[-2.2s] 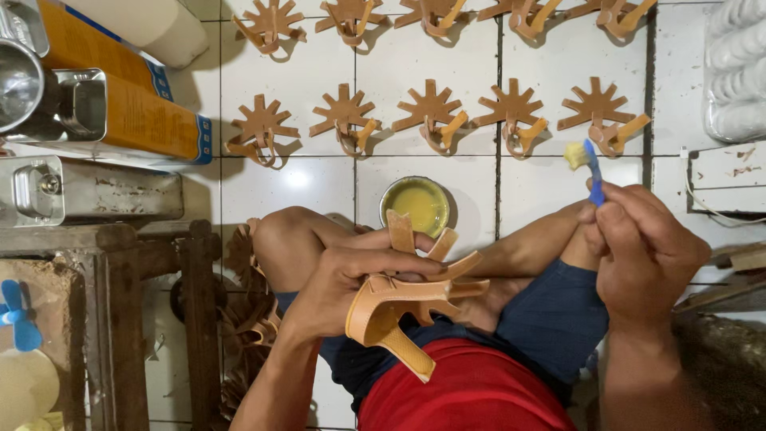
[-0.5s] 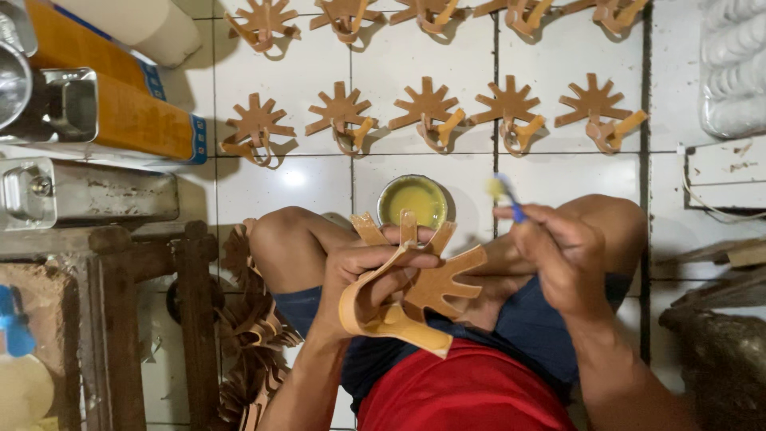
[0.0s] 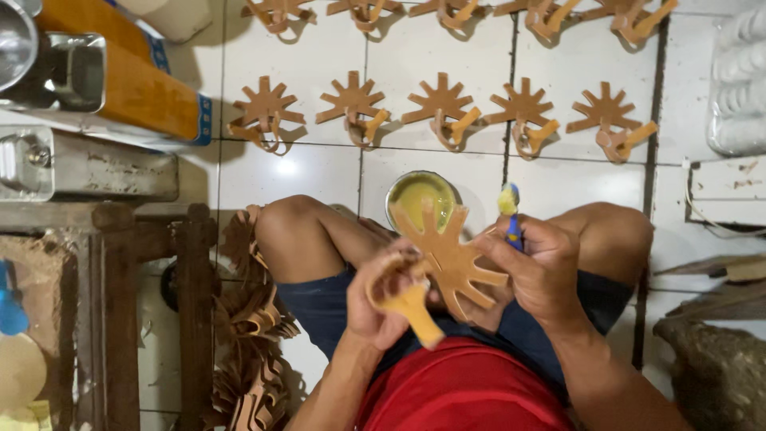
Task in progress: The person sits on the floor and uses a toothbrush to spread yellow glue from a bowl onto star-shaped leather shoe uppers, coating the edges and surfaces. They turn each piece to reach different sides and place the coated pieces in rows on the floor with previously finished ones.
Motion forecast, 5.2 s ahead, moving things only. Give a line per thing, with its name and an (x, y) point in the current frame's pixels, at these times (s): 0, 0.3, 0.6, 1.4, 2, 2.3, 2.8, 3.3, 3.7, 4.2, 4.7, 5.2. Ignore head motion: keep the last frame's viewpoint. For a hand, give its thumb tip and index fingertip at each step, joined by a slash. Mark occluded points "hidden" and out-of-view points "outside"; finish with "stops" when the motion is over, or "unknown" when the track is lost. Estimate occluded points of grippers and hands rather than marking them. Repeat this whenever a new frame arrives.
blue toothbrush: (513, 225) (492, 226) (431, 210) (510, 236) (585, 201) (512, 240) (524, 234) (507, 247) (557, 233) (513, 233) (497, 224) (431, 210)
star-shaped tan leather shoe upper: (438, 266) (437, 272) (374, 257) (422, 274) (412, 263) (417, 268) (411, 265) (410, 269) (402, 256) (402, 251) (403, 251) (370, 255)
left hand: (381, 260)/(412, 248) (416, 288)/(428, 271) (372, 255)/(373, 239) (444, 285)/(436, 242) (431, 269)/(433, 245) (435, 270)/(443, 232) (427, 272)/(438, 232) (427, 275)/(438, 234) (415, 254)/(418, 213) (414, 248)/(408, 206) (412, 252)/(410, 212) (382, 255)/(380, 239)
right hand: (484, 242)/(483, 242) (473, 240)/(469, 239) (439, 212)/(436, 207) (524, 246)/(514, 226) (602, 214)/(583, 211) (526, 248)/(516, 230) (534, 243)/(523, 225) (524, 254)/(509, 238) (576, 247)/(559, 238) (528, 244)/(519, 223) (514, 234)/(505, 218) (439, 217)/(433, 211)

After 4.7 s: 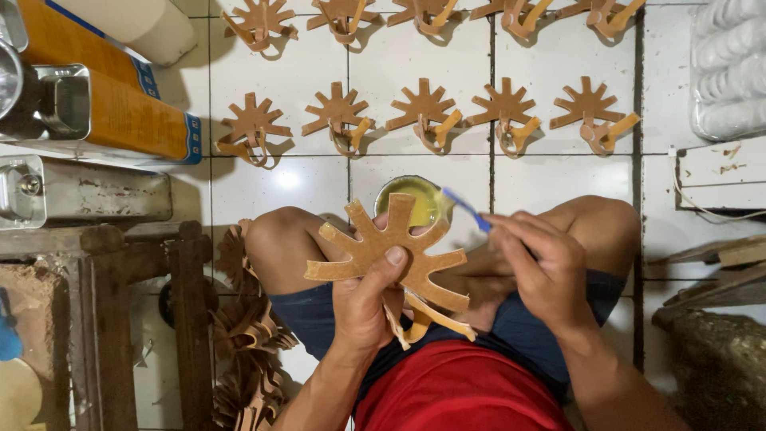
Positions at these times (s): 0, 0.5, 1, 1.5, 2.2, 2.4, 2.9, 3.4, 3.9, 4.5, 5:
blue toothbrush: (481, 223) (421, 213) (522, 216) (544, 176) (483, 233) (487, 244) (498, 246) (484, 240) (457, 200) (513, 196) (472, 231)
star-shaped tan leather shoe upper: (388, 255) (364, 259) (384, 248) (372, 251) (372, 247) (374, 248) (372, 233) (368, 227) (360, 230) (334, 240) (356, 222)
left hand: (396, 256)/(393, 216) (369, 260)/(368, 245) (390, 249)/(385, 205) (380, 256)/(380, 210) (372, 243)/(392, 224) (375, 247)/(385, 218) (375, 233)/(404, 227) (368, 228)/(401, 234) (359, 243)/(390, 237) (356, 256)/(360, 236) (405, 230)/(394, 218)
right hand: (498, 232)/(488, 217) (429, 220)/(422, 214) (544, 224)/(528, 209) (556, 195)/(548, 176) (498, 243)/(488, 227) (508, 247)/(494, 231) (515, 255)/(506, 239) (501, 247)/(495, 226) (467, 210)/(460, 195) (512, 215)/(510, 204) (483, 242)/(476, 221)

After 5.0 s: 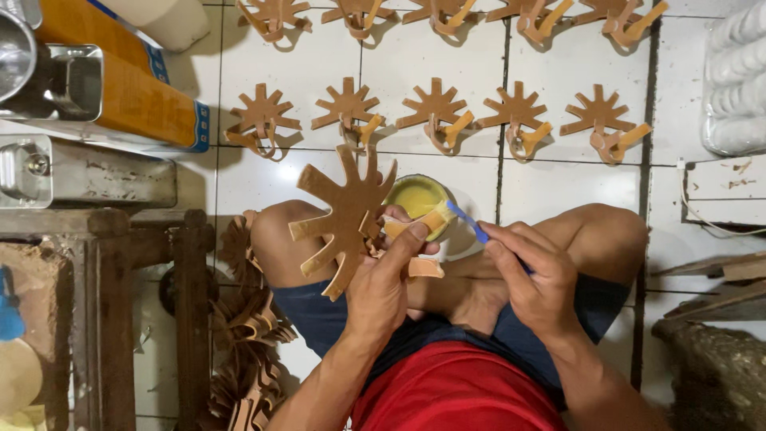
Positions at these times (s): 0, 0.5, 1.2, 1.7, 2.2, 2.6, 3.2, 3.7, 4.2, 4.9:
blue toothbrush: (480, 233) (502, 243) (487, 273) (661, 115) (628, 128) (620, 155) (459, 198) (451, 199) (427, 248) (462, 228)
star-shaped tan leather shoe upper: (361, 219) (359, 217) (454, 200) (611, 111) (593, 118) (602, 116) stops
star-shaped tan leather shoe upper: hidden hidden hidden hidden hidden hidden hidden hidden (316, 338) (406, 240)
left hand: (414, 229)/(403, 216) (417, 227)/(408, 217) (464, 207)/(487, 208) (464, 278)/(473, 269) (460, 285)/(470, 275) (420, 266)/(421, 249) (222, 322)/(218, 309) (243, 424)/(240, 410) (285, 330)/(287, 323) (386, 235)/(402, 241)
right hand: (491, 245)/(485, 223) (510, 244)/(505, 224) (474, 270)/(478, 249) (643, 103)/(646, 100) (605, 116)/(608, 119) (594, 144)/(591, 125) (459, 200)/(454, 192) (451, 201)/(444, 197) (413, 267)/(404, 247) (426, 241)/(429, 236)

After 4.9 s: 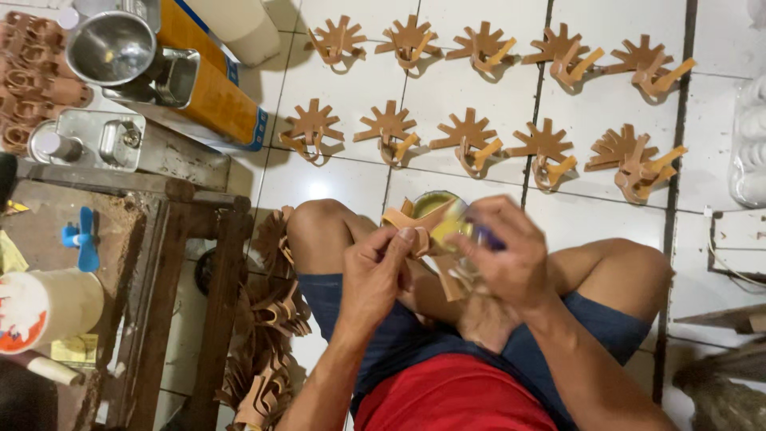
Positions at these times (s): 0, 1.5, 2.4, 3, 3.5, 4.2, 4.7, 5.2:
blue toothbrush: (479, 232) (417, 235) (462, 205) (508, 207) (533, 224) (495, 207) (473, 228) (514, 242)
star-shaped tan leather shoe upper: (426, 239) (406, 244) (429, 256) (436, 252) (458, 254) (389, 252) (381, 263) (424, 287)
left hand: (408, 234)/(422, 243) (380, 222)/(395, 226) (431, 257)/(437, 246) (429, 259)/(435, 247) (400, 259)/(397, 239) (374, 253)/(368, 235) (359, 248)/(365, 234) (424, 248)/(432, 232)
right hand: (444, 242)/(447, 235) (406, 253)/(415, 237) (450, 229)/(447, 221) (490, 222)/(485, 204) (495, 246)/(494, 239) (498, 219)/(479, 213) (494, 246)/(487, 231) (526, 260)/(520, 238)

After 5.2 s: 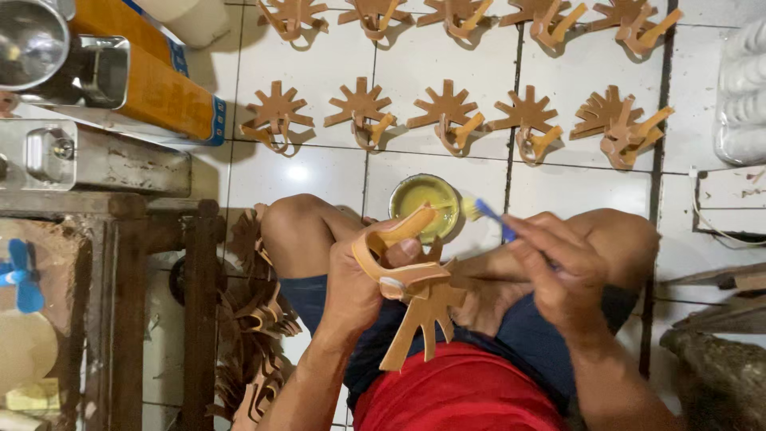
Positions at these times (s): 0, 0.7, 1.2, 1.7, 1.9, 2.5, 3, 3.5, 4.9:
blue toothbrush: (505, 227) (483, 237) (521, 232) (490, 243) (496, 248) (501, 247) (520, 203) (508, 245) (501, 244)
star-shaped tan leather shoe upper: (415, 285) (424, 298) (425, 275) (431, 286) (433, 291) (421, 283) (419, 285) (424, 282) (409, 281)
left hand: (412, 244)/(418, 224) (423, 255)/(426, 232) (409, 269)/(426, 251) (400, 287)/(429, 258) (409, 290)/(434, 264) (417, 283)/(428, 256) (415, 288)/(427, 263) (394, 269)/(426, 267) (412, 289)/(425, 257)
right hand: (518, 245)/(511, 223) (498, 248)/(487, 225) (530, 240)/(519, 222) (509, 252)/(493, 238) (509, 249)/(497, 239) (514, 251)/(506, 231) (525, 210)/(525, 210) (522, 255)/(510, 238) (516, 255)/(502, 234)

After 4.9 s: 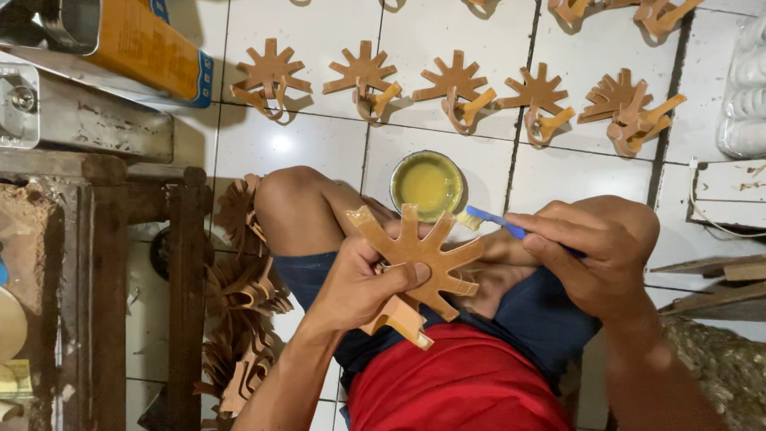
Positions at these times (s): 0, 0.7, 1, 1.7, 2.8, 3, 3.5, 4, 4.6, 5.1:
blue toothbrush: (513, 229) (499, 223) (501, 212) (508, 196) (761, 277) (675, 279) (549, 249) (541, 253) (544, 244) (543, 245)
star-shaped tan leather shoe upper: (415, 263) (417, 266) (406, 265) (392, 243) (455, 252) (472, 254) (451, 262) (446, 262) (445, 240) (441, 239)
left hand: (419, 272)/(432, 240) (422, 276)/(440, 236) (415, 273)/(427, 233) (401, 246)/(400, 222) (469, 262)/(473, 235) (487, 264)/(494, 237) (463, 272)/(476, 236) (456, 273)/(474, 238) (461, 242)/(462, 196) (455, 240)/(456, 197)
right hand: (528, 240)/(515, 219) (522, 227)/(500, 217) (519, 221)/(506, 205) (513, 205)/(507, 187) (705, 266)/(713, 267) (683, 295)/(669, 272) (561, 266)/(559, 240) (556, 265)/(550, 243) (556, 258)/(558, 234) (557, 253)/(558, 232)

